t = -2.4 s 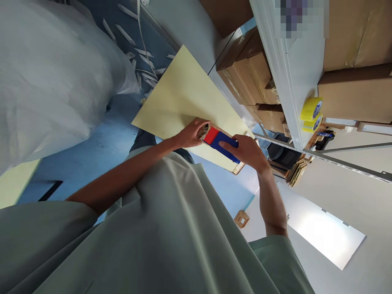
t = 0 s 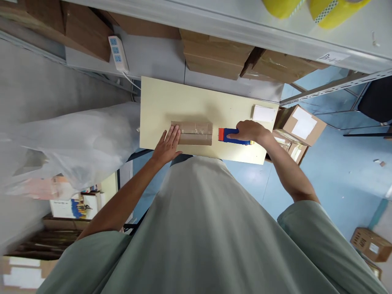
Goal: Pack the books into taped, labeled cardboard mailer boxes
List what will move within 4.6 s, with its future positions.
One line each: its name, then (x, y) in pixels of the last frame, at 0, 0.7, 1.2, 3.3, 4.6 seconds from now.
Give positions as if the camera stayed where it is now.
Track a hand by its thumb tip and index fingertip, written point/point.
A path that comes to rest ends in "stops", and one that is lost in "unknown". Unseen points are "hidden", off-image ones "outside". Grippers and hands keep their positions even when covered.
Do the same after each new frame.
small cardboard mailer box: (191, 133) (191, 133) (192, 131) (184, 121) (184, 121)
orange and blue tape dispenser: (235, 136) (223, 136) (227, 137) hidden (217, 158)
left hand: (186, 152)/(181, 129) (187, 151)/(181, 129) (188, 152)/(182, 129) (189, 144)/(191, 136) (204, 156)/(203, 156)
right hand: (225, 138)/(238, 139) (221, 138)/(227, 140) (221, 139)/(228, 140) unknown

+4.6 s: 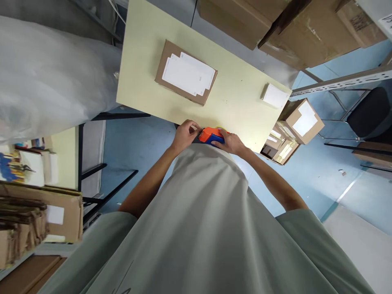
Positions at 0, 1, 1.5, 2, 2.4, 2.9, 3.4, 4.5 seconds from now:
small cardboard mailer box: (186, 73) (186, 73) (186, 73) (186, 73) (189, 75) (199, 78) hidden (211, 90)
orange and blue tape dispenser: (214, 136) (238, 129) (235, 120) (234, 122) (233, 124) (219, 126) (218, 125) (220, 132)
left hand: (200, 129)/(199, 129) (189, 109)/(186, 111) (186, 97)/(183, 101) (181, 101)/(181, 104) (198, 87)/(196, 96) (194, 96)/(186, 80) unknown
right hand: (210, 142)/(216, 130) (233, 133)/(244, 127) (229, 125)/(239, 121) (228, 126)/(236, 125) (226, 126)/(233, 126) (213, 130)/(219, 126) (213, 130)/(218, 124) (217, 138)/(220, 132)

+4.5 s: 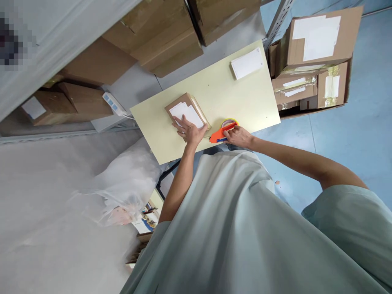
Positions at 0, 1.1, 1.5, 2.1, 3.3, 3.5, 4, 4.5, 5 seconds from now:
small cardboard mailer box: (187, 115) (188, 125) (182, 130) (185, 130) (173, 127) (174, 127) (171, 126) (169, 123) (168, 128)
orange and blue tape dispenser: (224, 133) (210, 129) (207, 136) (237, 125) (212, 130) (223, 122) (205, 121) (206, 124) (171, 92)
left hand: (206, 127)/(184, 115) (203, 137)/(183, 116) (201, 126)/(183, 115) (202, 125)/(183, 115) (193, 143)/(192, 129) (194, 143)/(193, 129) (192, 146)/(194, 129) (186, 141)/(192, 131) (159, 121)/(165, 119)
right hand: (224, 140)/(225, 133) (212, 135)/(210, 131) (206, 143)/(202, 140) (235, 132)/(237, 124) (215, 136)/(214, 130) (222, 129)/(223, 123) (203, 126)/(205, 126) (198, 128)/(204, 126) (166, 104)/(177, 95)

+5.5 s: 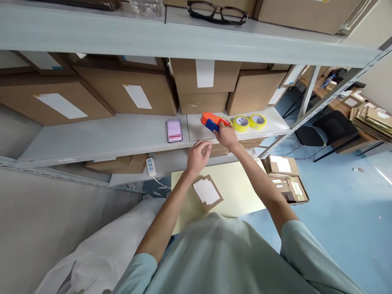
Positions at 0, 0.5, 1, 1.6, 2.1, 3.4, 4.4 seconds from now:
small cardboard mailer box: (207, 193) (207, 193) (210, 191) (215, 190) (215, 190) (238, 183) (240, 182)
orange and blue tape dispenser: (215, 123) (212, 130) stops
left hand: (209, 145)/(213, 145) (200, 164)/(206, 163) (208, 178)/(205, 175) (202, 189)/(202, 186) (208, 192)/(203, 195) (228, 198)/(225, 191) (249, 173)/(249, 170)
right hand: (214, 130)/(218, 125) (215, 136)/(217, 129) (227, 195)/(226, 198) (233, 192)/(229, 191) (229, 187)/(228, 195) (250, 193)/(246, 183) (252, 170)/(248, 168)

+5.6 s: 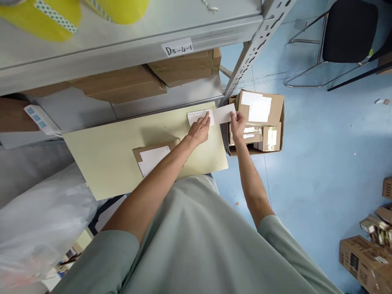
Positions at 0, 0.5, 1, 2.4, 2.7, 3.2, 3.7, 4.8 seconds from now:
white adhesive label: (225, 114) (224, 115) (230, 127) (130, 197) (68, 198) outside outside outside
left hand: (208, 134)/(212, 117) (211, 137)/(214, 117) (211, 135)/(214, 117) (119, 184)/(127, 172) (76, 204)/(101, 187) (9, 247)/(54, 222) outside/(15, 231) (9, 245)/(25, 238)
right hand: (231, 109)/(229, 114) (229, 109)/(228, 117) (237, 123)/(237, 133) (151, 189)/(159, 180) (113, 202)/(118, 185) (32, 237)/(41, 198) outside/(5, 209) outside/(24, 243)

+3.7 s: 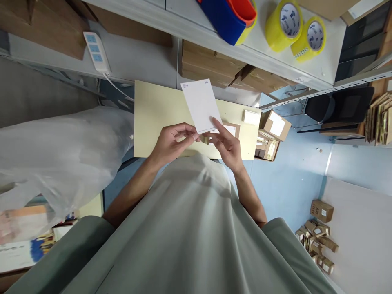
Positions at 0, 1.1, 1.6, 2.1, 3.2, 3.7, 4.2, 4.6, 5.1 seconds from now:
white adhesive label: (202, 106) (168, 138) (177, 137) (190, 135) (232, 135) (236, 138) (228, 142) (224, 135) (222, 135)
label backing paper: hidden (166, 136) (126, 111) hidden hidden hidden hidden hidden hidden
left hand: (202, 135)/(197, 135) (171, 147)/(171, 148) (105, 117)/(106, 118) (112, 93)/(99, 90) (229, 131)/(220, 132) (237, 134)/(227, 137) (221, 137)/(214, 140) (214, 131)/(212, 133) (213, 131)/(211, 133)
right hand: (210, 137)/(207, 117) (171, 143)/(181, 149) (192, 140)/(200, 146) (198, 142)/(204, 146) (243, 134)/(239, 137) (244, 137)/(240, 141) (241, 141)/(239, 146) (235, 134)/(235, 139) (232, 135)/(232, 138)

